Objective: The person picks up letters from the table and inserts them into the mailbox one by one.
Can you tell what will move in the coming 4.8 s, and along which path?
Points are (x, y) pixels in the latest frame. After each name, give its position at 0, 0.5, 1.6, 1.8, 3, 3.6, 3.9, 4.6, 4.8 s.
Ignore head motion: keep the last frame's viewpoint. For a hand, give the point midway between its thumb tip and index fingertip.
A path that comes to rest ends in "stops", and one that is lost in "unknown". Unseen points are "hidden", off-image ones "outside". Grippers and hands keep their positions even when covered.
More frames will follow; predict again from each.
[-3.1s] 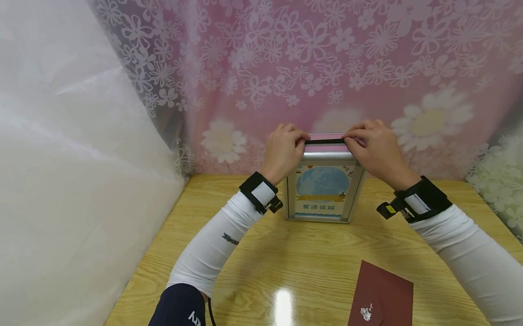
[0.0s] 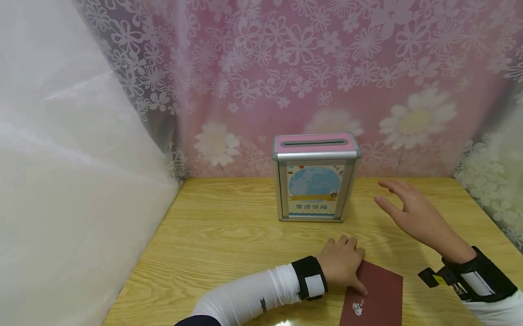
dark red envelope: (372, 303) (367, 301) (353, 272) (354, 268) (347, 194) (338, 151) (341, 132) (337, 92) (331, 93)
left hand: (369, 276) (364, 276) (350, 240) (352, 229) (326, 202) (317, 165) (316, 146) (313, 109) (308, 109)
right hand: (379, 191) (377, 195) (358, 232) (361, 227) (380, 158) (362, 172) (363, 156) (358, 117) (352, 117)

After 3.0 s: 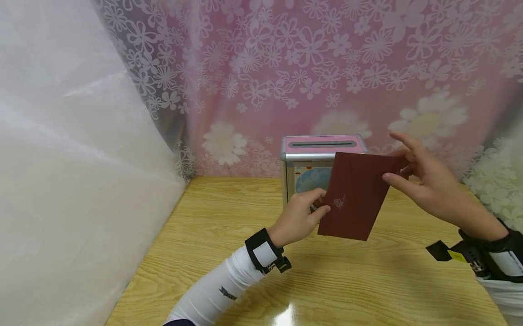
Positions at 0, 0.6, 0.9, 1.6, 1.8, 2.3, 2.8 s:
dark red envelope: (357, 195) (348, 151) (352, 133) (349, 93) (343, 94) (333, 97) (332, 122)
left hand: (334, 203) (326, 166) (325, 147) (323, 110) (318, 110) (312, 114) (310, 133)
right hand: (389, 160) (371, 174) (372, 158) (368, 119) (362, 118) (355, 121) (361, 96)

